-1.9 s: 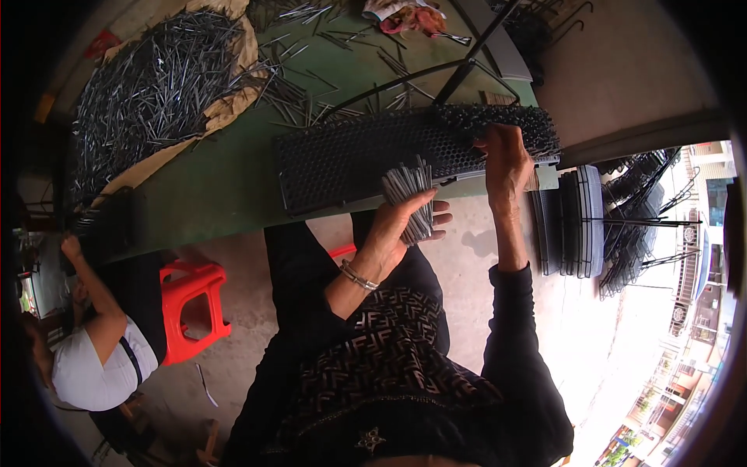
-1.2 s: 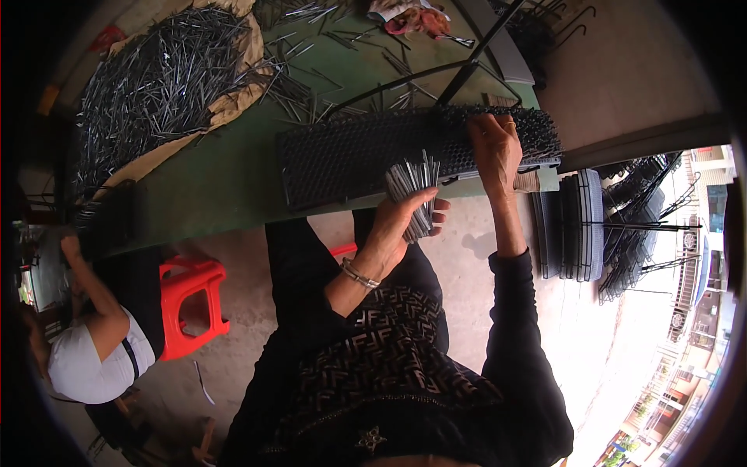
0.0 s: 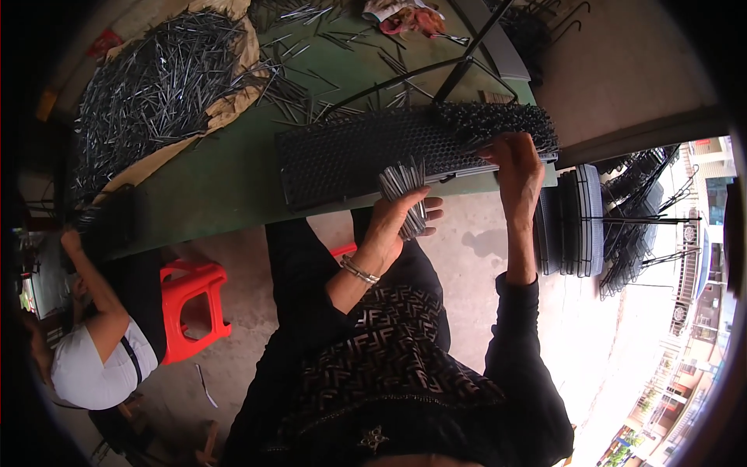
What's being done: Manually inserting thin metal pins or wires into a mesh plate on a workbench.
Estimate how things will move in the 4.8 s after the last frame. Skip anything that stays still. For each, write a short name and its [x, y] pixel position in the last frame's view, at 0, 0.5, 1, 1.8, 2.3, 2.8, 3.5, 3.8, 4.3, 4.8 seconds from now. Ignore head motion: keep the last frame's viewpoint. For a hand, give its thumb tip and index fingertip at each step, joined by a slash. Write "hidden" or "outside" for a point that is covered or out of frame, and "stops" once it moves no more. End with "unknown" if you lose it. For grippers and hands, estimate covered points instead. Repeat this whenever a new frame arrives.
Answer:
left hand: [427, 189]/[430, 189] [430, 188]/[433, 189] [429, 188]/[432, 189] [431, 189]/[433, 189] [434, 192]/[432, 197] [434, 189]/[436, 195] [439, 196]/[441, 196] [442, 198]/[444, 196] [424, 185]/[427, 187] [431, 188]/[435, 192]
right hand: [495, 142]/[491, 142] [491, 122]/[490, 124] [474, 129]/[477, 123] [499, 133]/[496, 133] [494, 132]/[492, 131] [472, 127]/[471, 121] [447, 171]/[444, 176] [453, 176]/[448, 178] [506, 140]/[502, 137] [490, 137]/[489, 132]

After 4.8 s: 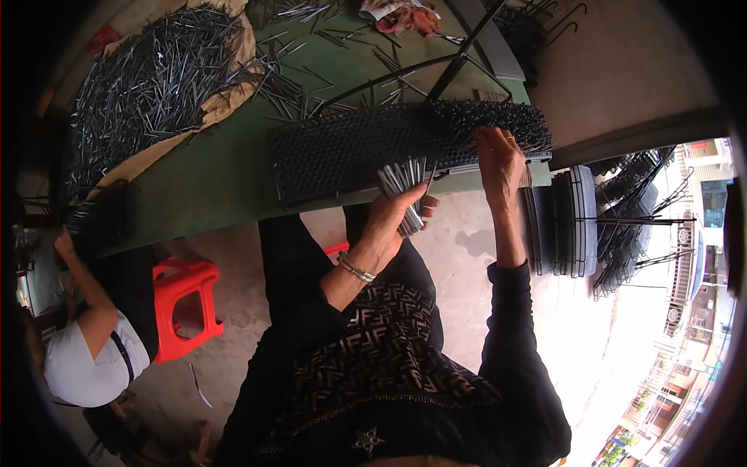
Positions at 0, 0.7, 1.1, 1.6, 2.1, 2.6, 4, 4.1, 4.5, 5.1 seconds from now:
bundle of thin metal pins: [405, 193] [408, 195] [410, 200] [395, 193] [402, 195] [408, 193] [394, 188] [394, 189] [389, 186] [383, 180]
left hand: [423, 184]/[427, 188] [430, 190]/[435, 189] [432, 196]/[435, 194] [409, 182]/[415, 180] [424, 183]/[425, 185] [428, 186]/[430, 186] [409, 179]/[416, 177] [409, 179]/[416, 176] [408, 174]/[413, 176] [401, 170]/[406, 174]
right hand: [482, 134]/[482, 129] [440, 177]/[437, 169] [453, 184]/[448, 181] [504, 147]/[501, 144] [484, 140]/[482, 135] [489, 148]/[490, 141] [451, 100]/[452, 98] [449, 102]/[450, 100] [443, 104]/[441, 99] [428, 99]/[427, 88]

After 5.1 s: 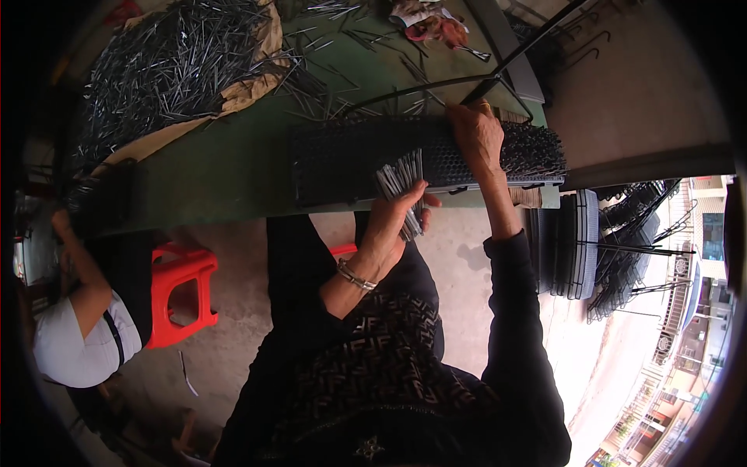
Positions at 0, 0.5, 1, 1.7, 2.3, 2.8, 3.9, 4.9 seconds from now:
bundle of thin metal pins: [403, 190] [412, 201] [407, 197] [411, 201] [410, 196] [420, 205] [407, 207] [409, 205]
left hand: [422, 183]/[426, 187] [433, 193]/[435, 188] [433, 190]/[434, 189] [427, 190]/[434, 191] [430, 186]/[436, 186] [440, 199]/[444, 199] [428, 196]/[433, 198] [430, 198]/[436, 197]
right hand: [453, 114]/[453, 102] [442, 168]/[438, 169] [459, 161]/[454, 161] [483, 122]/[481, 118] [436, 163]/[434, 163] [450, 173]/[443, 174] [497, 147]/[493, 143] [491, 133]/[490, 134]

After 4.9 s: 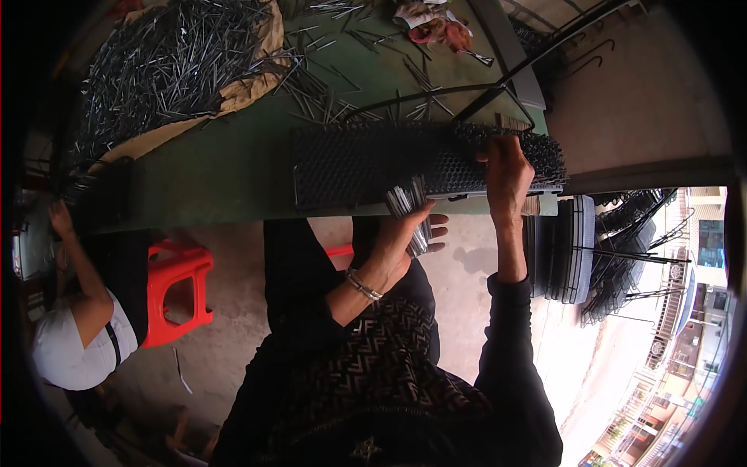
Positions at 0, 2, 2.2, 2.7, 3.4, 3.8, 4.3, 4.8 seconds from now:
bundle of thin metal pins: [410, 211] [414, 212] [413, 212] [416, 213] [422, 217] [421, 223] [409, 215] [415, 214]
left hand: [431, 204]/[437, 203] [431, 204]/[434, 206] [430, 205]/[432, 207] [434, 209]/[438, 213] [445, 213]/[444, 212] [447, 219]/[449, 216] [435, 206]/[436, 208] [433, 203]/[439, 205]
right hand: [495, 141]/[493, 142] [507, 154]/[503, 151] [504, 153]/[501, 151] [501, 154]/[498, 151] [461, 182]/[462, 170] [457, 201]/[453, 198] [512, 179]/[508, 178] [515, 164]/[513, 161]

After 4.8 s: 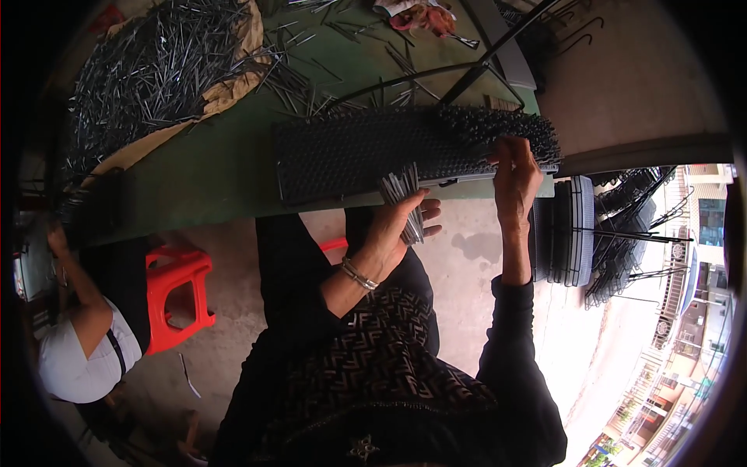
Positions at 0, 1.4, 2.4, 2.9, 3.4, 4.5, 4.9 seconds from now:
left hand: [422, 190]/[429, 192] [427, 193]/[434, 196] [438, 202]/[438, 208] [433, 202]/[435, 205] [423, 197]/[426, 202] [416, 188]/[421, 193] [418, 193]/[424, 197]
right hand: [505, 145]/[502, 142] [488, 148]/[487, 143] [457, 180]/[456, 169] [488, 186]/[483, 181] [501, 159]/[500, 158] [479, 154]/[472, 151] [464, 109]/[462, 105]

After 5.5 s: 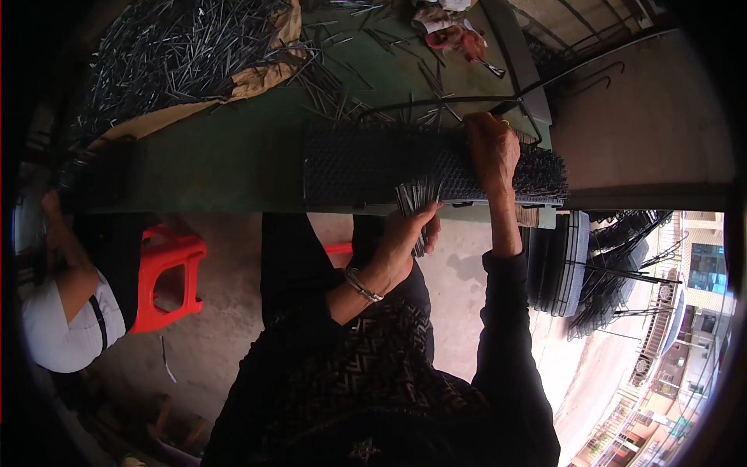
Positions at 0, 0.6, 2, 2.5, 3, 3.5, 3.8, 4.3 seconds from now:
right hand: [471, 123]/[472, 118] [448, 175]/[443, 179] [479, 132]/[477, 130] [478, 139]/[477, 134] [456, 192]/[452, 190] [501, 158]/[499, 154] [496, 152]/[495, 149] [481, 160]/[484, 147]

